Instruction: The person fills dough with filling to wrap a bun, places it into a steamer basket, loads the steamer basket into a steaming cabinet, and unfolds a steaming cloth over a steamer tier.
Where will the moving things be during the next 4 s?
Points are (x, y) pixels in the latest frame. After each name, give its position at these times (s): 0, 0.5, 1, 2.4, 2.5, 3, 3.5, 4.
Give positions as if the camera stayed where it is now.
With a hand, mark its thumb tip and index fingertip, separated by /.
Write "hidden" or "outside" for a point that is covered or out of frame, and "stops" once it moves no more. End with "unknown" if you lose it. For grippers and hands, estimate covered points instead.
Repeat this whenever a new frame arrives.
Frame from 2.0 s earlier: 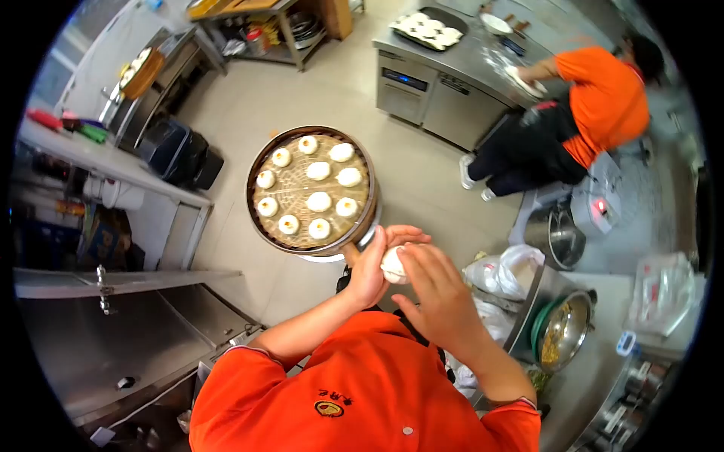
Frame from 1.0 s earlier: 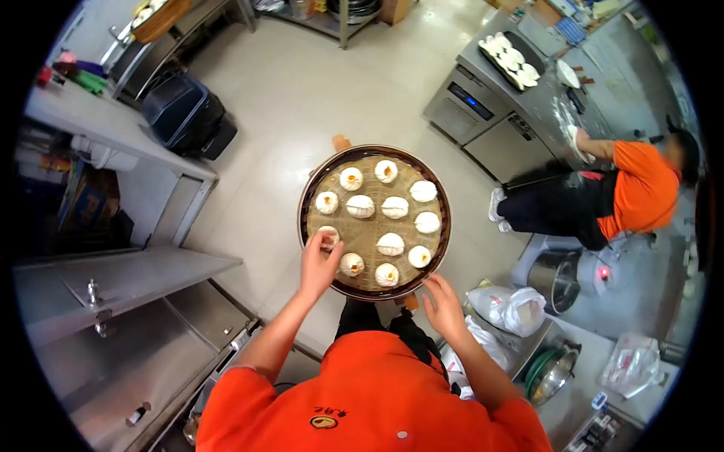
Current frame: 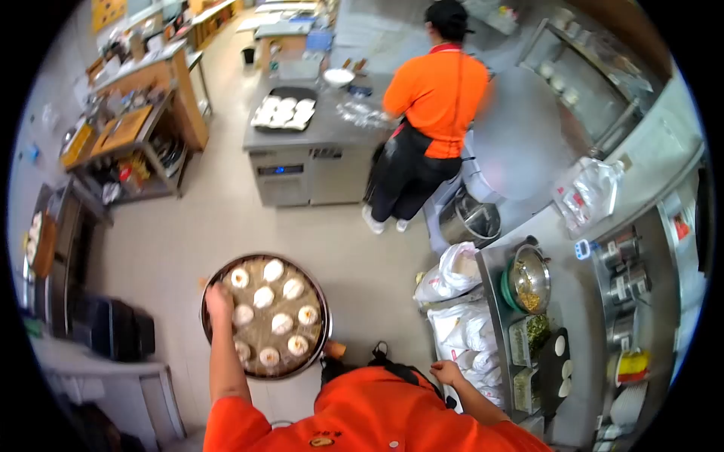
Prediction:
left hand: (226, 295)/(224, 286) (217, 344)/(208, 338) (242, 359)/(232, 347) (258, 356)/(249, 347) (233, 345)/(219, 333) (220, 336)/(220, 324) (238, 287)/(229, 272) (247, 279)/(246, 268)
right hand: (430, 373)/(433, 367) (429, 381)/(429, 379) (422, 377)/(421, 374) (425, 383)/(423, 383) (426, 382)/(424, 381) (427, 388)/(427, 387) (430, 387)/(429, 385) (433, 399)/(434, 398)

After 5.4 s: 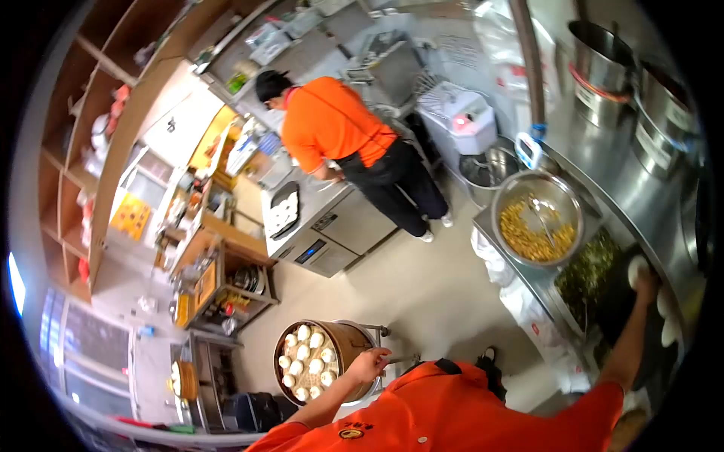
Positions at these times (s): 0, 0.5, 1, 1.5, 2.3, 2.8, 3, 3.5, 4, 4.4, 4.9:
dough wrapper / filled bun: (638, 271) (642, 275) (462, 249) (368, 194) (482, 228) (489, 208) (508, 207) (524, 189) (522, 183) (521, 187) (502, 187)
metal spoon: (542, 220) (542, 220) (542, 220) (541, 216) (538, 223) (536, 228) (541, 213) (528, 209) (530, 204) (530, 206) (536, 210)
left hand: (387, 361)/(388, 356) (404, 335)/(407, 329) (465, 236)/(484, 244) (359, 182)/(373, 175) (476, 215)/(490, 215) (482, 196)/(496, 193) (504, 195)/(516, 193) (516, 172)/(528, 173) (515, 171)/(527, 170) (516, 171)/(528, 171) (498, 175)/(510, 173)
right hand: (638, 271)/(647, 267) (646, 269)/(655, 269) (467, 273)/(466, 257) (543, 226)/(546, 227) (545, 235)/(546, 235) (541, 231)/(537, 238) (545, 218)/(542, 223) (535, 220)/(528, 222) (542, 212)/(536, 215) (540, 212)/(533, 215) (552, 240)/(553, 241)

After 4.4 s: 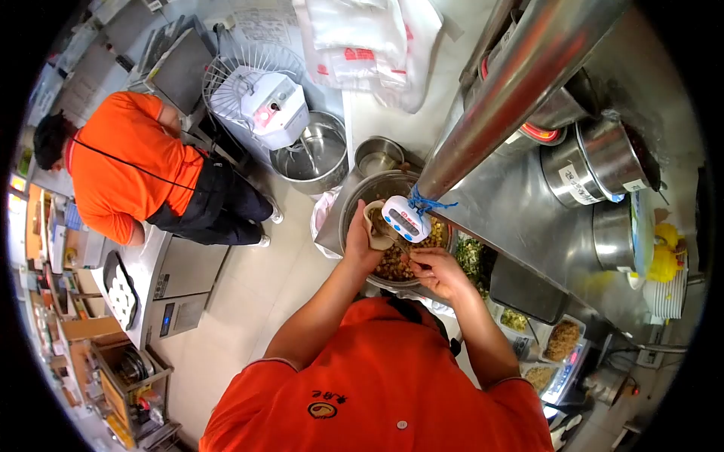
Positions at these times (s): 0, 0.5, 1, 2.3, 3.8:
dough wrapper / filled bun: (379, 224) (350, 223) (353, 231) (375, 233) (380, 228)
metal spoon: (396, 242) (404, 243) (411, 243) (389, 252) (391, 239)
left hand: (367, 203)/(384, 201) (340, 208)/(355, 201) (341, 220)/(355, 210) (360, 212)/(376, 211) (367, 215)/(382, 205)
right hand: (414, 255)/(405, 259) (424, 253)/(424, 252) (422, 253)/(415, 254) (411, 264)/(403, 268) (414, 257)/(412, 244)

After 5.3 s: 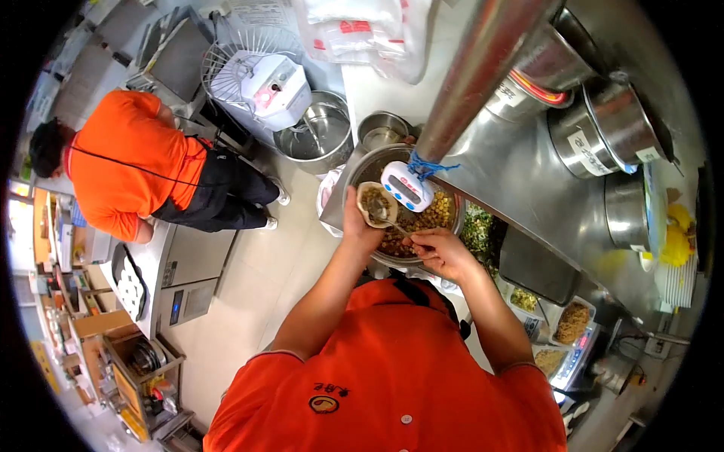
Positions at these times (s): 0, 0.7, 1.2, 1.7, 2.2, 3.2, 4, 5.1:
dough wrapper / filled bun: (377, 205) (342, 222) (371, 214) (372, 212) (342, 217) (346, 271) (329, 291) (329, 292)
metal spoon: (393, 224) (413, 211) (402, 231) (387, 235) (413, 219) stops
left hand: (354, 186)/(380, 180) (325, 211)/(340, 199) (355, 200)/(372, 190) (353, 195)/(375, 193) (320, 212)/(340, 191) (365, 308)/(350, 240) (357, 331)/(351, 262) (361, 320)/(355, 263)
right hand: (416, 236)/(408, 242) (422, 223)/(420, 229) (417, 245)/(416, 236) (412, 247)/(404, 254) (388, 242)/(392, 222) (391, 281)/(387, 256) (386, 297)/(382, 278) (387, 301)/(379, 288)

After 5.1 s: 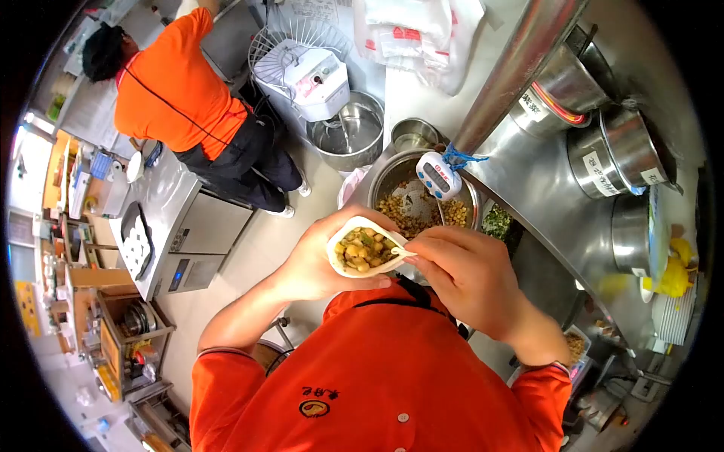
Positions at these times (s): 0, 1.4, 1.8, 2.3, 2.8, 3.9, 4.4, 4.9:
dough wrapper / filled bun: (365, 249) (365, 250) (363, 256) (364, 268) (359, 267) (298, 284) (258, 371) (246, 422)
left hand: (387, 284)/(393, 226) (382, 283)/(392, 240) (380, 286)/(391, 246) (350, 275)/(376, 244) (352, 273)/(376, 245) (307, 308)/(297, 273) (212, 377)/(230, 373) (221, 438)/(223, 426)
right hand: (418, 262)/(414, 247) (411, 274)/(400, 253) (397, 284)/(382, 259) (395, 289)/(385, 273) (379, 288)/(372, 276) (281, 307)/(276, 288) (319, 378)/(312, 368) (246, 445)/(228, 436)

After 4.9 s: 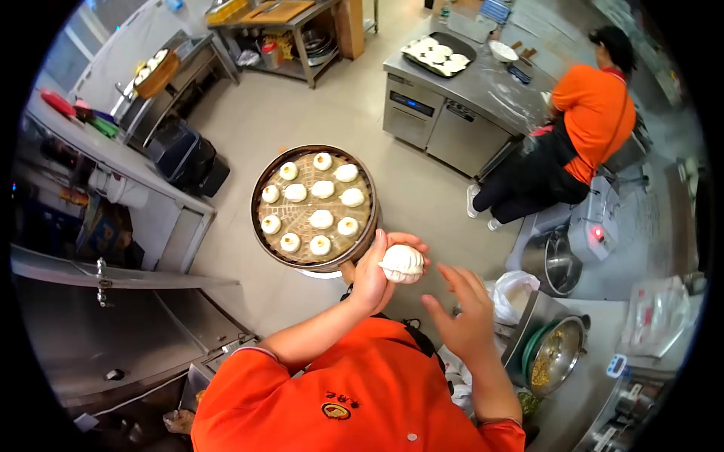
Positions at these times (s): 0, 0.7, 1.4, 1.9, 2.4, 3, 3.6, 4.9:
dough wrapper / filled bun: (402, 263) (290, 216) (296, 217) stops
left hand: (375, 229)/(415, 241) (239, 250)/(255, 251) (247, 242)/(256, 244) (300, 243)/(301, 243) (349, 233)/(360, 217) (349, 237)/(358, 229) (355, 237)/(361, 220) (246, 206)/(242, 201)
right hand: (433, 300)/(444, 269) (281, 220)/(277, 202) (313, 216)/(313, 201) (390, 284)/(396, 280) (422, 347)/(422, 348) (428, 361)/(429, 362) (429, 350)/(428, 354) (386, 336)/(385, 335)

